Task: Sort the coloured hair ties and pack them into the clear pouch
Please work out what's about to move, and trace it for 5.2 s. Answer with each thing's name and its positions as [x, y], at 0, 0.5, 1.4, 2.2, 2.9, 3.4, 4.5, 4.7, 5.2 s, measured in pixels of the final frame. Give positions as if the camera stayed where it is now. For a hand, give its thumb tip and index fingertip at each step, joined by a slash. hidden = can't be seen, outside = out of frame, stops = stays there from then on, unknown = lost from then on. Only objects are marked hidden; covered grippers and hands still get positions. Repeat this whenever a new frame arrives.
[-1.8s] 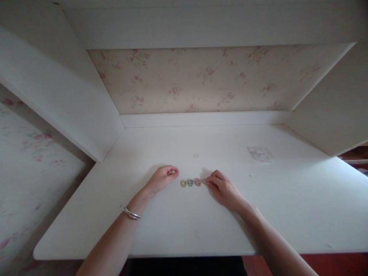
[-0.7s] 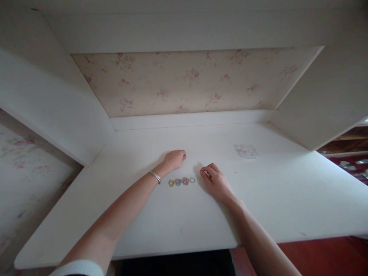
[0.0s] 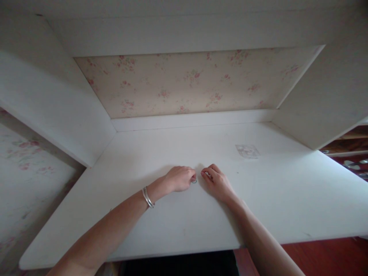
clear plastic compartment box: [247, 151] [247, 151] [255, 150] [175, 162] [176, 166] [176, 166] [176, 162] [171, 160] [171, 163]
clear plastic lid: [247, 150] [247, 150] [254, 148] [174, 159] [177, 162] [177, 161] [190, 155] [207, 149] [213, 158]
left hand: [193, 179]/[194, 181] [194, 178]/[195, 181] [164, 173]/[167, 174] [178, 178]/[168, 155] [181, 176]/[175, 154] [180, 175]/[175, 154] [182, 173]/[172, 154] [177, 168]/[166, 151] [177, 171]/[170, 155]
right hand: [204, 173]/[202, 175] [204, 174]/[202, 175] [238, 151]/[248, 146] [181, 163]/[187, 153] [180, 169]/[182, 160] [180, 169]/[182, 160] [201, 155]/[199, 154] [216, 151]/[214, 153] [220, 158]/[220, 161]

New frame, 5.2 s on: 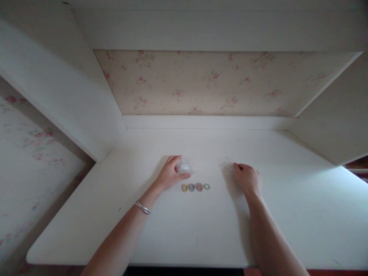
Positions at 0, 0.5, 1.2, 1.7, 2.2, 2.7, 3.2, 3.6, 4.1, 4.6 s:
yellow hair tie: [185, 187] [185, 187] [185, 187] [185, 187] [186, 188] [186, 187] [183, 172] [186, 164] [185, 167] [186, 168]
yellow hair tie: hidden hidden hidden hidden hidden hidden [185, 188] [185, 188] [185, 187] [187, 180]
left hand: [190, 175]/[183, 157] [189, 177]/[182, 160] [189, 180]/[186, 162] [185, 174]/[182, 163] [187, 193]/[188, 190] [185, 191]/[187, 190] [182, 174]/[183, 173] [186, 163]/[187, 163] [184, 168]/[183, 165] [186, 173]/[185, 168]
right hand: [235, 164]/[235, 168] [239, 165]/[240, 164] [205, 174]/[202, 174] [195, 183]/[193, 184] [198, 181]/[194, 181] [197, 181]/[194, 182] [191, 188]/[189, 188] [187, 191]/[185, 192] [187, 189]/[186, 191] [191, 181]/[189, 184]

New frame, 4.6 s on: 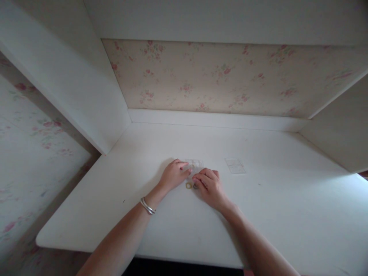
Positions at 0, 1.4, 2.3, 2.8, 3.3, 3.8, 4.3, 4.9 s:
yellow hair tie: [192, 178] [206, 163] [203, 165] hidden hidden hidden hidden hidden
yellow hair tie: [189, 186] [189, 186] [190, 186] [190, 166] [192, 165] [193, 167] hidden hidden
left hand: [191, 170]/[189, 165] [190, 188]/[192, 191] [190, 186]/[191, 188] [189, 166]/[189, 166] [189, 164]/[191, 164] [186, 168]/[189, 170] [187, 169]/[189, 170] [186, 179]/[192, 177]
right hand: [196, 179]/[193, 181] [209, 164]/[206, 165] [207, 166]/[204, 166] [192, 191]/[191, 192] [193, 188]/[193, 192] [192, 189]/[192, 192] [192, 189]/[192, 191] [196, 182]/[193, 184]

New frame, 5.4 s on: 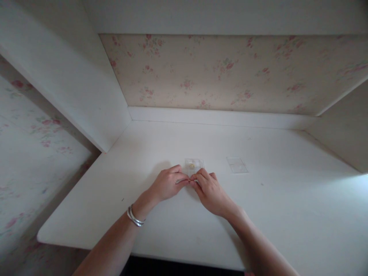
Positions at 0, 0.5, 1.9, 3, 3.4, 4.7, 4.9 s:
blue hair tie: [196, 184] [196, 184] [197, 184] [197, 179] [202, 162] [200, 164] [200, 164]
blue hair tie: hidden hidden hidden [195, 184] [196, 184] [197, 177] [197, 168]
left hand: [190, 181]/[190, 182] [188, 179]/[188, 181] [192, 162]/[193, 160] [187, 172]/[190, 171] [194, 186]/[194, 190] [196, 177]/[198, 178] [195, 170]/[197, 170]
right hand: [194, 183]/[191, 183] [198, 173]/[196, 173] [201, 185]/[199, 184] [199, 180]/[196, 181] [206, 164]/[204, 163] [209, 168]/[204, 169] [203, 182]/[200, 187]

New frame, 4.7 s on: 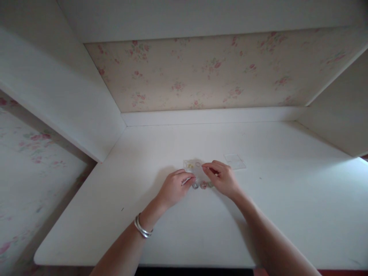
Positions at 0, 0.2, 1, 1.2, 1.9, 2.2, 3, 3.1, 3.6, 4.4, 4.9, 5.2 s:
blue hair tie: [195, 178] [194, 169] [195, 162] [199, 165] hidden hidden hidden hidden hidden hidden hidden hidden
blue hair tie: [195, 186] [196, 185] [195, 185] [195, 186] [200, 165] [199, 162] [200, 164] [200, 164] [199, 165] hidden hidden hidden
blue hair tie: hidden hidden hidden hidden [194, 185] [196, 184] [197, 185] [197, 184] [191, 173] [201, 161] [200, 165] hidden
left hand: [194, 179]/[196, 179] [192, 171]/[195, 171] [193, 163]/[197, 162] [188, 173]/[192, 172] [189, 179]/[193, 179] [195, 188]/[196, 188] [195, 187]/[196, 188] [195, 187]/[195, 189] [190, 174]/[190, 173] [200, 160]/[201, 163] [193, 176]/[195, 176] [190, 175]/[193, 177]
right hand: [206, 168]/[201, 169] [201, 183]/[199, 188] [200, 188]/[200, 193] [199, 189]/[198, 192] [204, 166]/[201, 166] [204, 163]/[201, 163] [204, 165]/[201, 165] [204, 165]/[201, 166] [200, 184]/[200, 189] [203, 185]/[203, 190] [199, 187]/[200, 191] [199, 183]/[198, 186]

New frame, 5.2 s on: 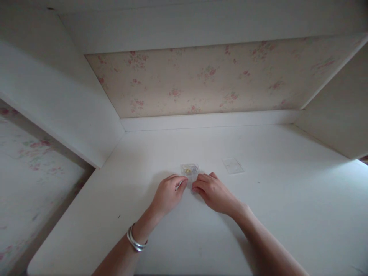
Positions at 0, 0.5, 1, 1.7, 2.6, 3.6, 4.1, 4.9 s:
pink hair tie: [201, 190] [201, 190] [201, 190] [201, 190] [202, 189] [201, 190] [201, 191] [190, 177]
left hand: [187, 181]/[190, 182] [193, 195]/[196, 196] [191, 195]/[194, 197] [192, 171]/[193, 174] [200, 190]/[203, 190] [198, 192]/[203, 191] [198, 191]/[201, 192] [188, 180]/[190, 178]
right hand: [196, 188]/[195, 192] [201, 170]/[198, 171] [199, 169]/[197, 170] [205, 181]/[203, 186] [206, 172]/[202, 176] [209, 177]/[205, 180] [207, 183]/[204, 188] [202, 190]/[199, 194]

